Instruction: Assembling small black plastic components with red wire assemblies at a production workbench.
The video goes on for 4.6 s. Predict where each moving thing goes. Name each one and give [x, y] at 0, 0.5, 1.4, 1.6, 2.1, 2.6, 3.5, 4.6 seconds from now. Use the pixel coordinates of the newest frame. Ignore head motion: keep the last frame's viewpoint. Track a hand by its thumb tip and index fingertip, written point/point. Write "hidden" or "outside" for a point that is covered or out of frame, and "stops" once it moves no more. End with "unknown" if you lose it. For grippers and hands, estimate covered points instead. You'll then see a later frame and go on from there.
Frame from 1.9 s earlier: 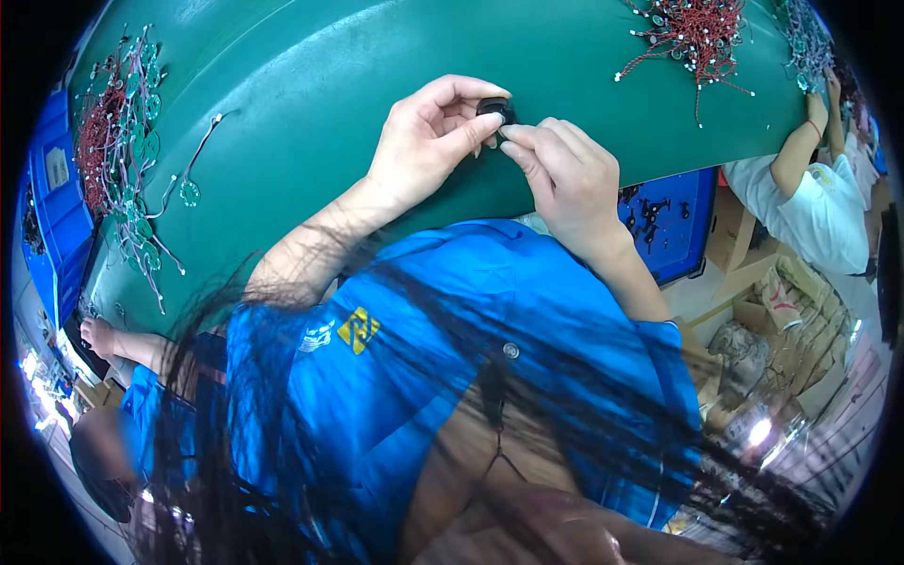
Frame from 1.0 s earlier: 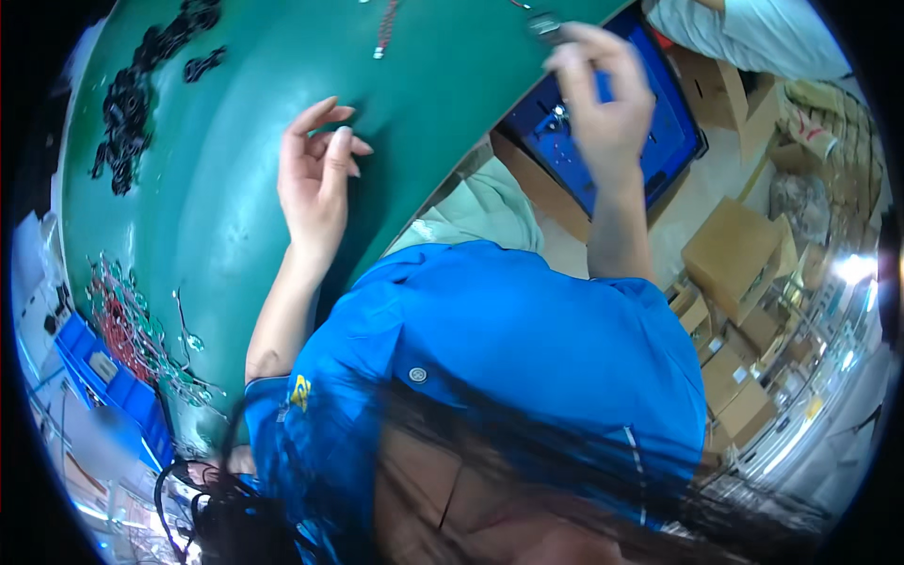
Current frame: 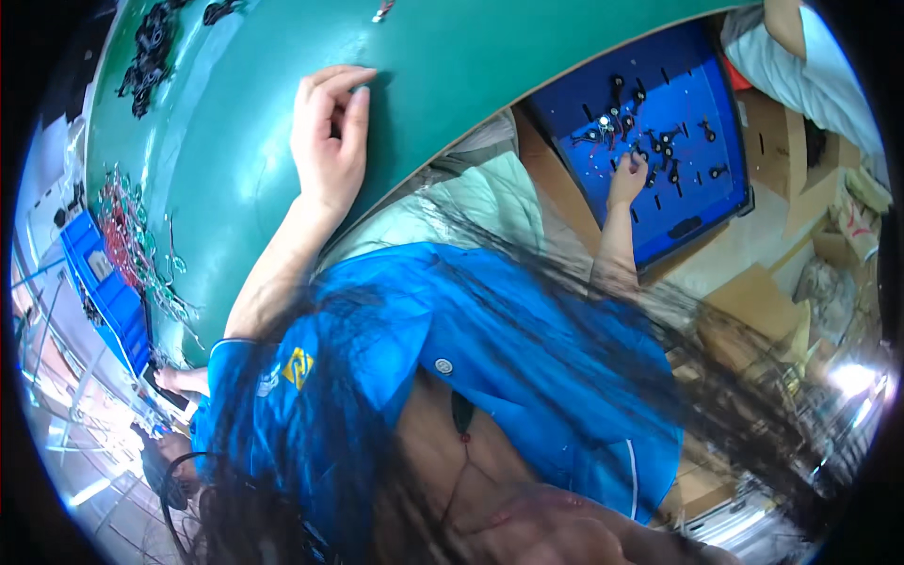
black plastic ring housing: hidden [403, 161] [281, 139] [271, 144] [274, 147] [258, 137] [258, 135] [265, 140]
small round component with red wire: hidden hidden hidden hidden outside [272, 122] [265, 132] [273, 142]
left hand: [362, 94]/[367, 74] [404, 154]/[413, 115] [281, 154]/[269, 130] [282, 159]/[267, 133] [268, 153]/[266, 120] [254, 148]/[261, 120] [252, 148]/[257, 114] [271, 150]/[265, 120]
right hand: [622, 154]/[628, 150] [443, 159]/[423, 136] outside outside unknown

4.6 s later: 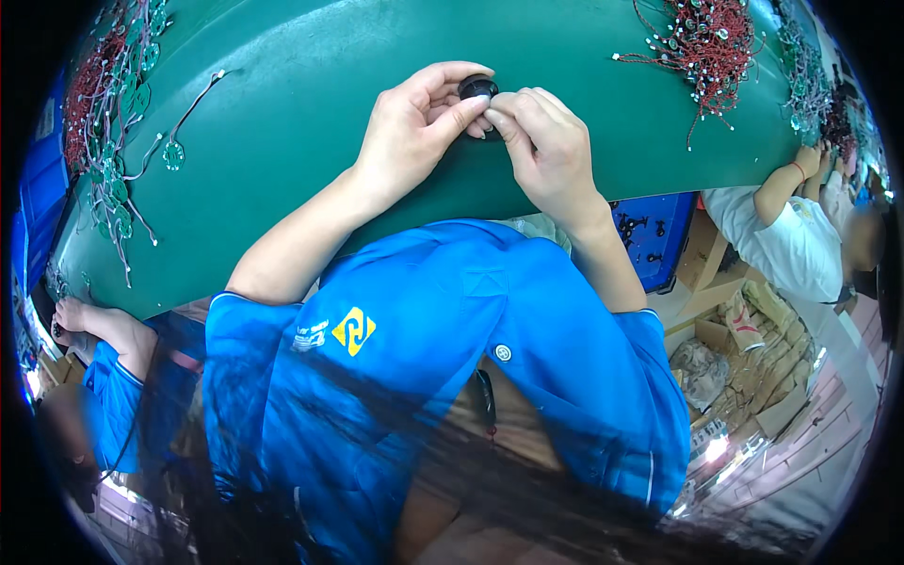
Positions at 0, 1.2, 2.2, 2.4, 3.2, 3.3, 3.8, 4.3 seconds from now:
black plastic ring housing: hidden hidden [470, 81] [471, 93] [484, 105] [487, 104] [484, 91] [487, 85]
small round component with red wire: hidden hidden hidden hidden [628, 57] [617, 64] [508, 96] [498, 100]
left hand: [481, 106]/[488, 73] outside [465, 75]/[479, 54] [460, 87]/[476, 61] [473, 94]/[503, 73] [476, 94]/[508, 75] [483, 93]/[507, 71] [474, 84]/[498, 64]
right hand: [491, 118]/[489, 111] [709, 218]/[719, 197] [682, 78]/[687, 70] [633, 85]/[639, 83] [635, 66]/[637, 47] [612, 71]/[617, 54] [504, 110]/[510, 107] [502, 110]/[507, 112]

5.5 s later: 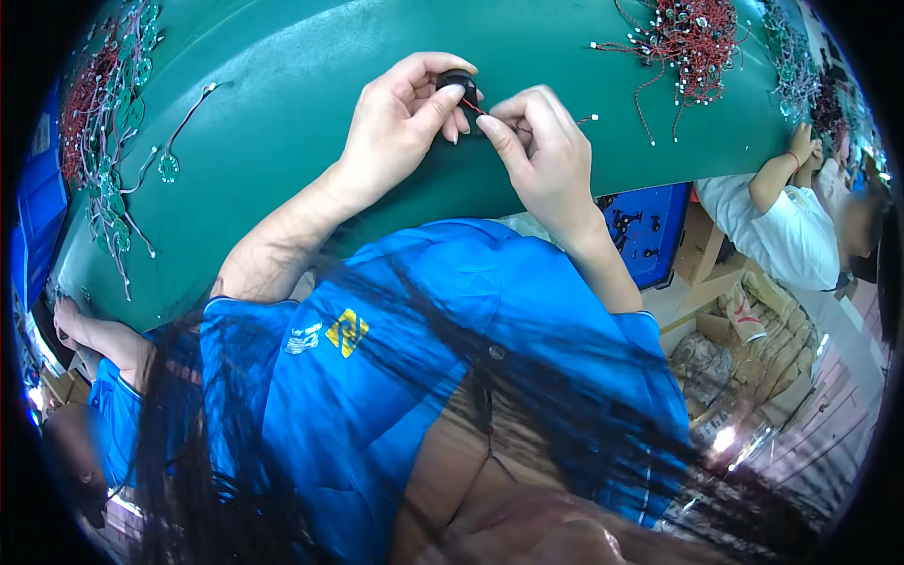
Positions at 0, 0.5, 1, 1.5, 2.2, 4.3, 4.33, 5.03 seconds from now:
black plastic ring housing: [456, 88] [600, 204] hidden hidden hidden hidden hidden hidden
bundle of red wire assemblies: [694, 42] [694, 42] [694, 42] [694, 42] [694, 42] [771, 47] [776, 49] [716, 43]
black plastic ring housing: hidden hidden hidden hidden hidden [520, 40] [519, 39] [445, 61]
left hand: [461, 98]/[476, 72] [430, 61]/[436, 29] outside unknown
right hand: [485, 125]/[496, 123] [616, 225]/[614, 198] [628, 129]/[635, 97] outside outside unknown

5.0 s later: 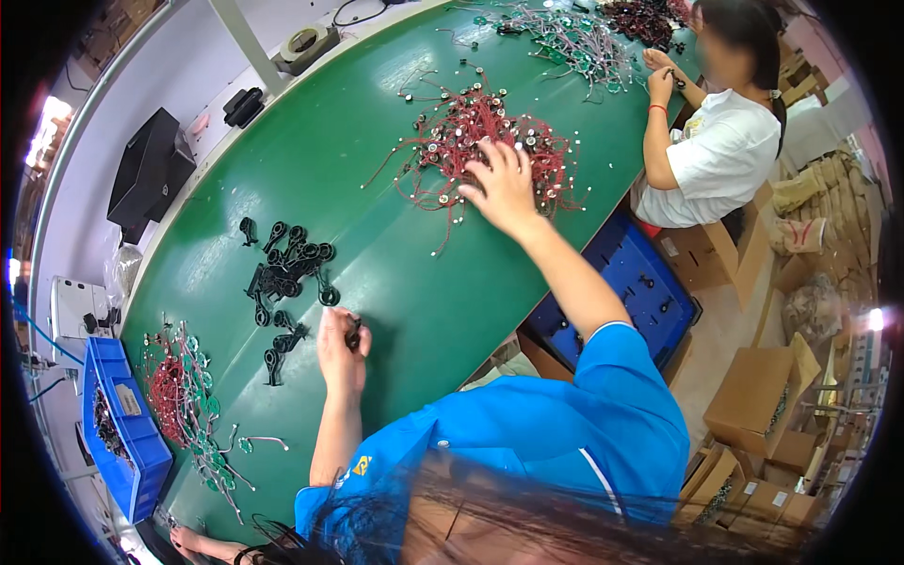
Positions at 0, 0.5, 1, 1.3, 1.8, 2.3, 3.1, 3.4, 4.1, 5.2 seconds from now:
bundle of red wire assemblies: [487, 148] [491, 167] stops
black plastic ring housing: [352, 335] [390, 325] [401, 323] [402, 322] [414, 326] [399, 332] [357, 317] [361, 305] [361, 306] [368, 318]
small round component with red wire: hidden hidden hidden hidden hidden hidden [352, 310] [370, 307] [365, 308] [375, 318]
left hand: [335, 314]/[343, 316] [379, 315]/[380, 313] [401, 324]/[398, 307] [404, 330]/[399, 312] [403, 331]/[407, 312] [385, 334]/[390, 313] [362, 320]/[354, 296] [360, 315]/[354, 294] [364, 316]/[357, 297] [373, 320]/[367, 304]
right hand: [465, 184]/[471, 165] [502, 229]/[506, 216] [502, 94]/[511, 91] [496, 102]/[507, 106] [485, 92]/[492, 95] [364, 214]/[364, 206] [363, 310]/[370, 306] [379, 306]/[377, 301] [376, 314]/[370, 310] [381, 332]/[381, 330]

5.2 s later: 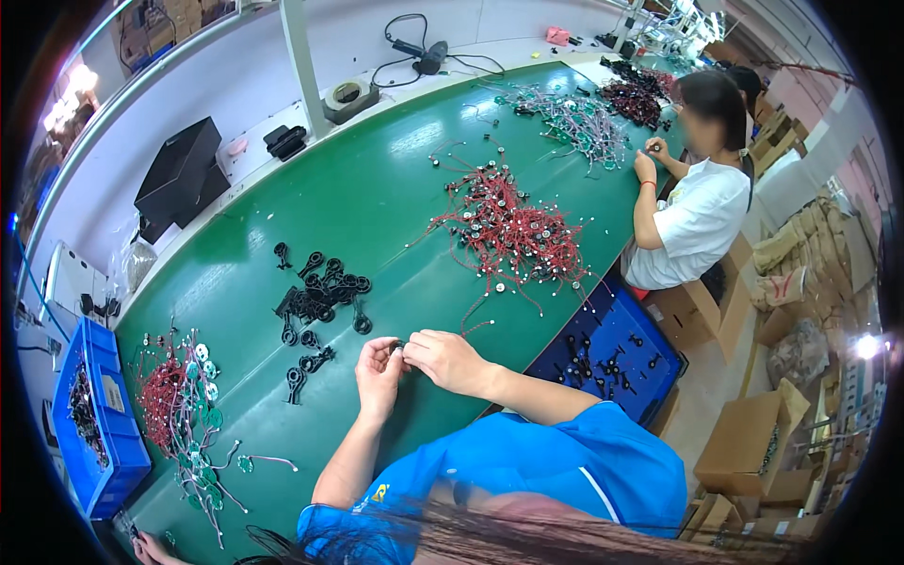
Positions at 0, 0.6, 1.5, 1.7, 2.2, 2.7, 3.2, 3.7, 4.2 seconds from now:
black plastic ring housing: [397, 349] [540, 353] hidden hidden hidden hidden hidden hidden hidden
black plastic ring housing: [362, 322] [362, 322] [362, 322] [362, 322] [377, 342] [408, 360] [418, 373] [412, 367] [410, 367]
small round component with red wire: [500, 288] [500, 288] [500, 288] [501, 287] [500, 307] [502, 305] [492, 305] [412, 368] [415, 369]
left hand: [399, 353]/[395, 338] [456, 369]/[452, 347] [353, 333]/[358, 315] [355, 341]/[358, 324] [373, 351]/[376, 327] [420, 370]/[417, 351] [415, 378]/[419, 364] [408, 374]/[414, 361] [409, 373]/[411, 358]
right hand: [411, 361]/[411, 358] [548, 362]/[539, 346] [508, 295]/[506, 286] [510, 292]/[507, 285] [507, 312]/[501, 305] [509, 316]/[509, 308] [493, 313]/[497, 310] [421, 366]/[419, 365] [428, 370]/[426, 366]

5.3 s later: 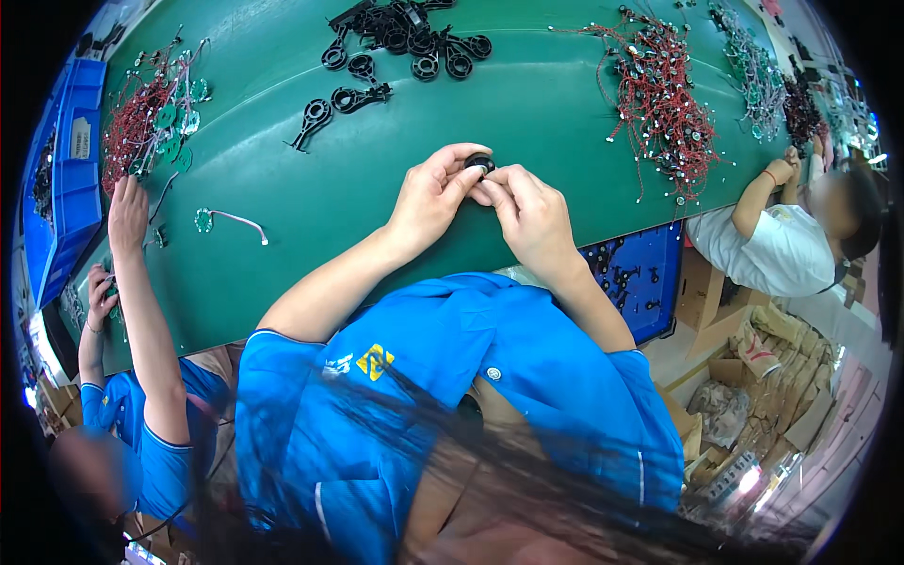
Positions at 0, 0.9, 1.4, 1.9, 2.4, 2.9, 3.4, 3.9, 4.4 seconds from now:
black plastic ring housing: [479, 164] [481, 186] hidden hidden hidden hidden hidden hidden hidden
black plastic ring housing: [314, 117] [314, 117] [331, 111] [351, 106] [483, 169] [467, 143] [477, 152] [470, 157] [466, 159]
small round component with red wire: hidden hidden hidden hidden hidden [492, 154] [484, 166] [477, 170] [472, 173]
left hand: [474, 175]/[484, 152] [497, 185]/[507, 171] [335, 123]/[330, 86] [345, 121]/[342, 97] [474, 181]/[485, 160] [459, 152]/[466, 125] [472, 167]/[474, 140] [468, 170]/[470, 145] [465, 166]/[474, 150]
right hand: [494, 188]/[493, 183] [504, 196]/[514, 166] [669, 268]/[676, 249] [652, 109]/[651, 98] [624, 56]/[626, 53] [506, 156]/[507, 152] [486, 171]/[484, 180] [484, 173]/[485, 182] [467, 194]/[483, 187]

